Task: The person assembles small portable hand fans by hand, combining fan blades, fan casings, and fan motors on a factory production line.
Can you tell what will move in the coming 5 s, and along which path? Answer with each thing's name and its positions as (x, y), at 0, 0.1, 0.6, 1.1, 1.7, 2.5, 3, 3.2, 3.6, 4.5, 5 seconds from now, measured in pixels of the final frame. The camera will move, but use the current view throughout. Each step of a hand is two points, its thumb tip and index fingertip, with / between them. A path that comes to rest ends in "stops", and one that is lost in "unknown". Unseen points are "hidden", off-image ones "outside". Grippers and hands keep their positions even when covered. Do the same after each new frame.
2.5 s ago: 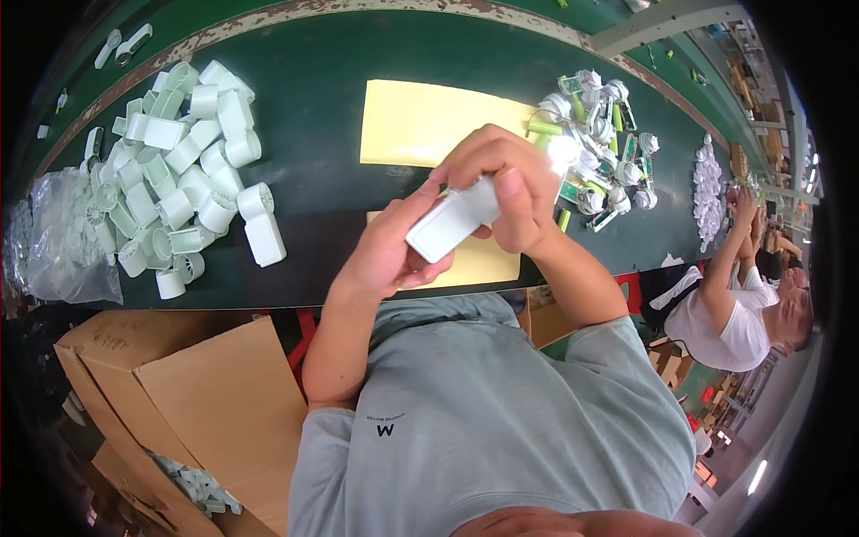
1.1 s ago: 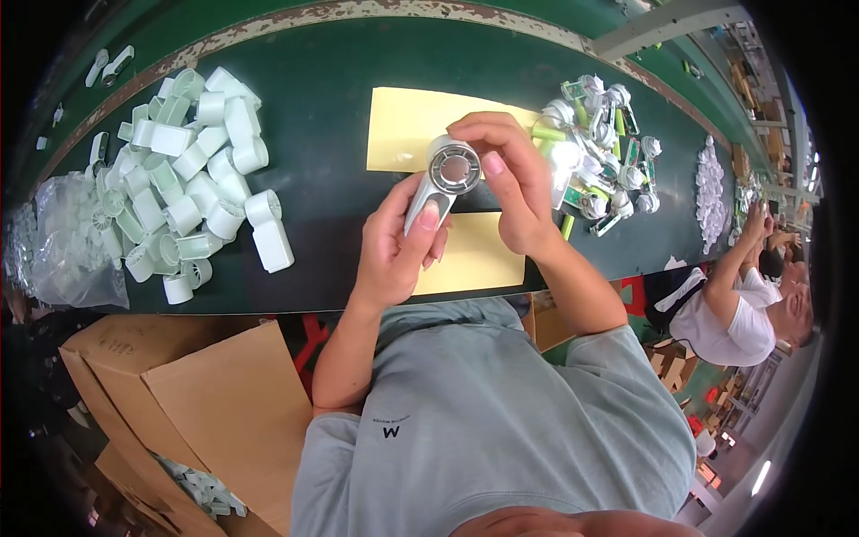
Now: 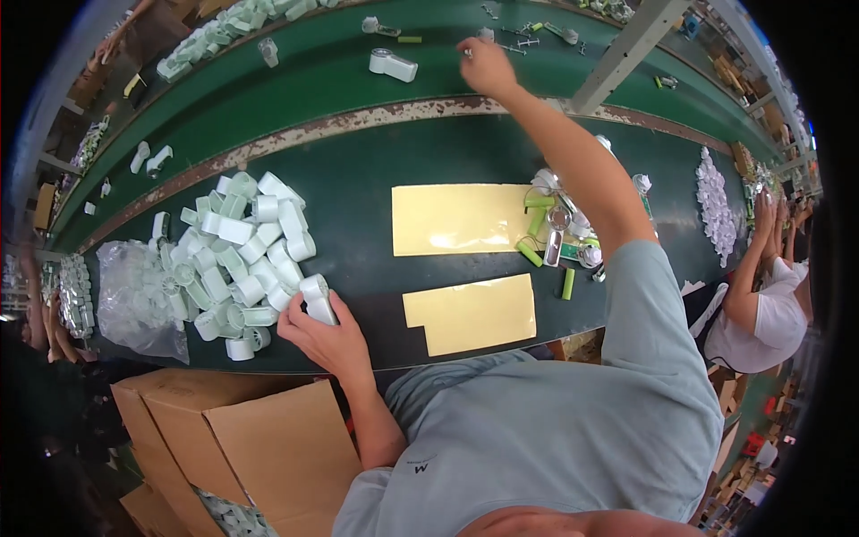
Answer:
mint fan casing: (318, 301) (316, 300) (370, 268) (412, 249) (408, 238) (413, 240) (420, 234) (408, 229) (331, 261) (428, 275) (428, 277)
fan motor assembly with green battery: (468, 52) (473, 49) (469, 58) (505, 239) (459, 324) (460, 306) (461, 294) (443, 305) (376, 315) (405, 343) (404, 343)
left hand: (327, 299)/(296, 294) (328, 298)/(297, 292) (392, 270)/(347, 251) (379, 235)/(429, 231) (384, 237)/(389, 208) (417, 240)/(402, 209) (434, 249)/(410, 214) (421, 246)/(400, 213) (324, 281)/(336, 246) (424, 289)/(426, 257) (426, 290)/(428, 254)
right hand: (458, 66)/(453, 51) (479, 65)/(467, 43) (474, 66)/(476, 53) (486, 197)/(460, 205) (448, 299)/(433, 285) (451, 293)/(457, 278) (451, 288)/(457, 271) (440, 297)/(444, 279) (423, 335)/(421, 317) (481, 325)/(457, 306) (486, 317)/(464, 305)

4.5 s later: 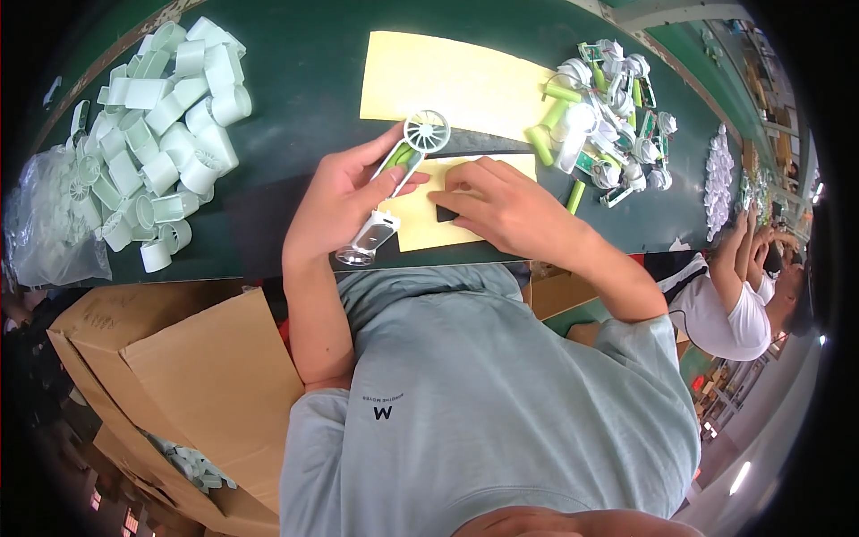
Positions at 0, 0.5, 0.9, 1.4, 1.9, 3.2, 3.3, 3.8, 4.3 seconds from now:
mint fan casing: (413, 149) (416, 150) (401, 159) (397, 166) (403, 165) (419, 120) (405, 180) (425, 185) (424, 187)
fan motor assembly with green battery: (368, 239) (367, 238) (368, 240) (368, 236) (380, 231) (440, 157) (429, 152) stops
small black foam pad: (446, 212) (447, 212) (403, 164) (399, 169) (401, 171) hidden hidden hidden hidden
left hand: (402, 168)/(409, 126) (405, 169)/(414, 122) (394, 182)/(418, 130) (393, 180)/(425, 140) (397, 178)/(426, 148) (382, 141)/(394, 98) (382, 159)/(419, 129) (383, 183)/(420, 153) (412, 202)/(419, 162)
right hand: (466, 225)/(441, 197) (473, 217)/(449, 197) (441, 173)/(423, 146) (436, 174)/(421, 156) (439, 173)/(421, 159) (460, 190)/(455, 142) (459, 182)/(447, 136) (468, 158)/(440, 128) (467, 167)/(440, 142)

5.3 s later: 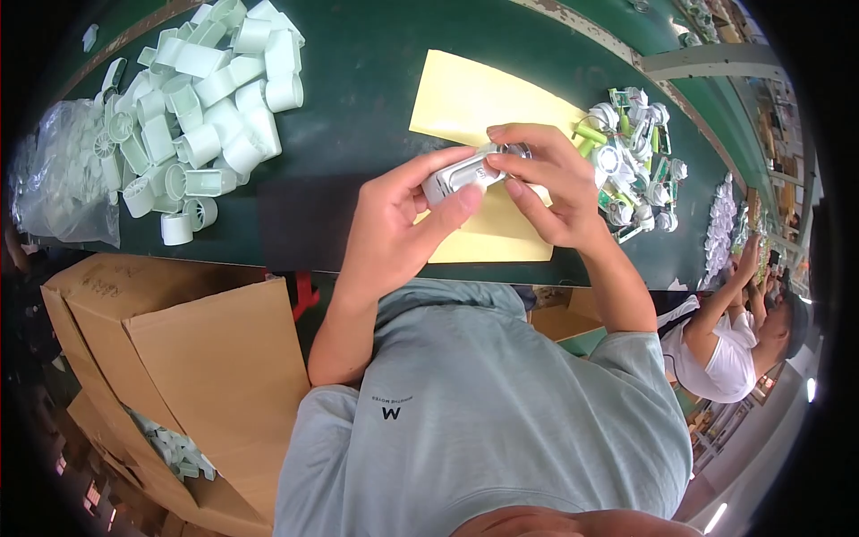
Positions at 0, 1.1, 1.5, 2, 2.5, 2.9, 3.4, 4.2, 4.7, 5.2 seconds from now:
mint fan casing: (463, 185) (511, 177) (524, 177) (510, 167) (524, 193) (526, 190) (525, 188) (494, 145) outside outside
fan motor assembly with green battery: (472, 169) hidden hidden (515, 184) (510, 167) (506, 167) (501, 167) hidden hidden hidden
left hand: (477, 199)/(475, 155) (503, 199)/(486, 154) (500, 213)/(489, 152) (492, 190)/(484, 165) (470, 171)/(493, 195) (499, 215)/(495, 163) (503, 218)/(494, 157) (463, 183)/(456, 135) (299, 124)/(249, 103) (337, 120)/(316, 94)
right hand: (513, 182)/(492, 161) (537, 130)/(499, 155) (570, 147)/(510, 150) (558, 116)/(497, 136) (560, 150)/(511, 158) (563, 153)/(513, 163) (562, 152)/(522, 160) (496, 149)/(476, 121) outside outside

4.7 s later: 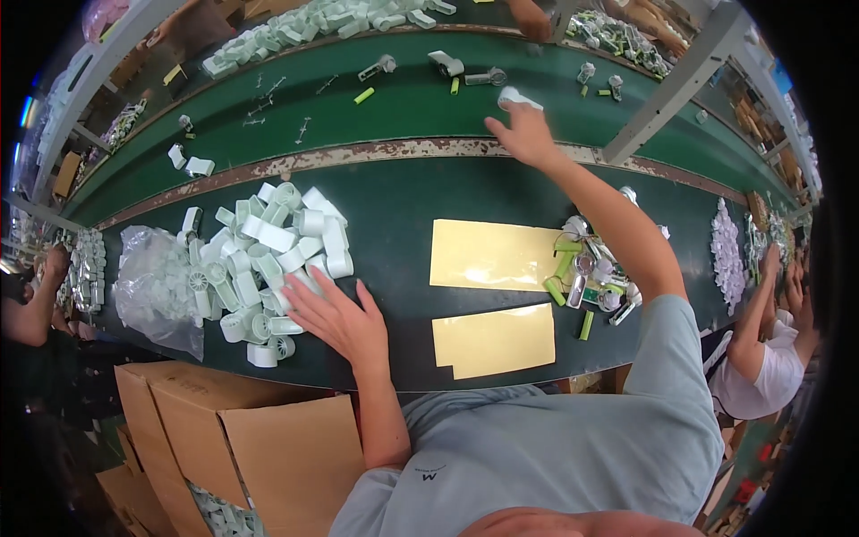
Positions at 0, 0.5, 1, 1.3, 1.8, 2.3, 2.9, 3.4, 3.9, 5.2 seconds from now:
mint fan casing: (519, 102) (502, 105) (502, 105) (502, 105) (502, 105) hidden hidden hidden hidden hidden
mint fan casing: hidden hidden (396, 292) (425, 283) (463, 293) (455, 295) (453, 288) (413, 277) (402, 271) (455, 306)
fan motor assembly with green battery: (486, 78) (469, 88) (493, 166) (518, 260) (487, 353) (496, 358) (498, 360) (432, 331) (439, 320) (459, 356)
left hand: (352, 283)/(315, 269) (379, 280)/(361, 263) (415, 293)/(379, 277) (405, 257)/(432, 267) (450, 279)/(464, 272) (464, 287)/(447, 263) (457, 293)/(426, 252) (406, 286)/(411, 249) (408, 279)/(389, 250) (447, 318)/(465, 277)
right hand: (489, 120)/(503, 106) (480, 94)/(471, 76) (480, 159)/(479, 159) (517, 271)/(493, 243) (498, 360)/(482, 343) (508, 365)/(494, 352) (509, 367)/(494, 354) (479, 352)/(467, 334) (456, 383)/(449, 368) (472, 311)/(463, 297)

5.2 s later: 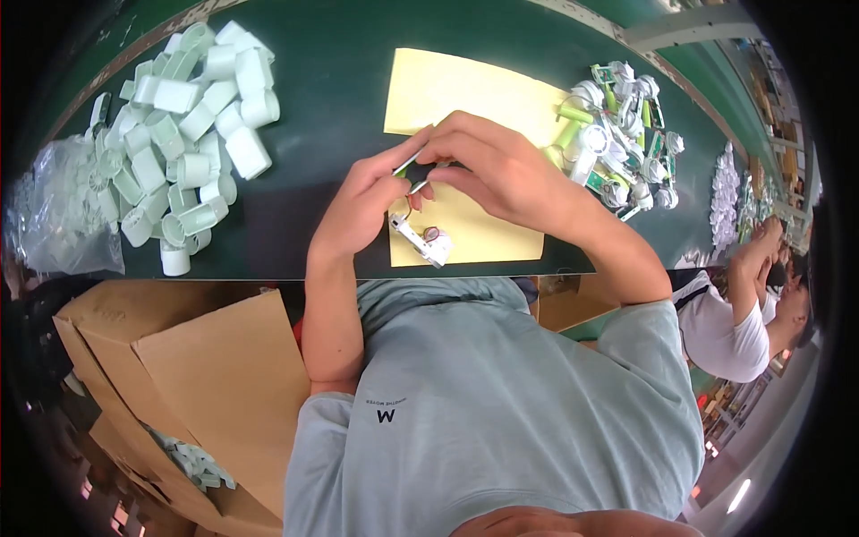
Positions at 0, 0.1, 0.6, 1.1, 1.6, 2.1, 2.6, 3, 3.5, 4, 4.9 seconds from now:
mint fan casing: (419, 168) (420, 169) (415, 157) (416, 101) (455, 187) (456, 186) (453, 188) (436, 196) (469, 165) (465, 178) (456, 184)
fan motor assembly with green battery: (421, 239) (422, 239) (418, 229) (442, 198) (467, 156) (455, 152) (455, 158) (460, 168) (486, 192) (474, 206) (460, 183)
small black foam pad: (419, 172) (420, 172) (415, 162) (406, 115) hidden hidden hidden hidden hidden hidden hidden
left hand: (406, 184)/(434, 130) (407, 184)/(436, 134) (412, 165)/(434, 131) (400, 133)/(395, 68) (417, 154)/(454, 152) (400, 158)/(447, 156) (427, 182)/(451, 156) (460, 202)/(456, 161) (470, 196)/(456, 146) (475, 213)/(450, 163) (473, 205)/(451, 167)
right hand: (443, 176)/(433, 156) (444, 174)/(438, 157) (451, 153)/(431, 141) (436, 209)/(460, 168) (498, 160)/(488, 115) (483, 163)/(472, 130) (486, 170)/(473, 132) (485, 179)/(471, 144) (498, 125)/(467, 119) (520, 116)/(473, 150) (516, 122)/(466, 153)

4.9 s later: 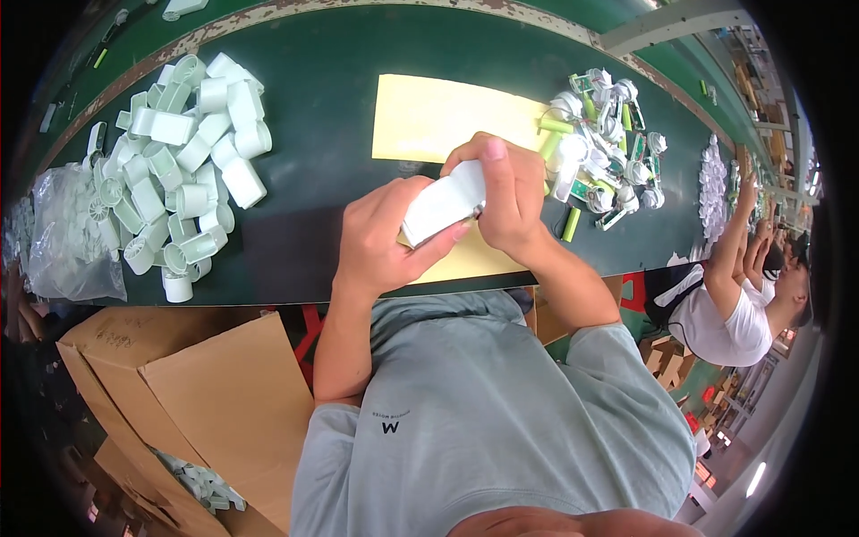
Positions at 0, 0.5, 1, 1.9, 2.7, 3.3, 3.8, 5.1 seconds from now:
mint fan casing: (444, 203) (452, 207) (468, 216) (460, 192) (467, 185) (428, 179) (431, 130) (435, 185)
fan motor assembly with green battery: (448, 202) (439, 189) (479, 178) (494, 209) (492, 197) (454, 192) (430, 120) (436, 176)
left hand: (463, 222)/(439, 187) (453, 204)/(455, 204) (482, 238)/(462, 189) (457, 226)/(444, 172) (471, 216)/(454, 161) (434, 207)/(425, 151) (313, 155)/(329, 126) (430, 196)/(431, 167)
right hand: (497, 140)/(453, 173) (493, 159)/(465, 171) (519, 166)/(472, 184) (525, 172)/(484, 140) (525, 119)/(469, 150) (445, 145)/(436, 138) (442, 100)/(437, 102) (450, 153)/(441, 138)

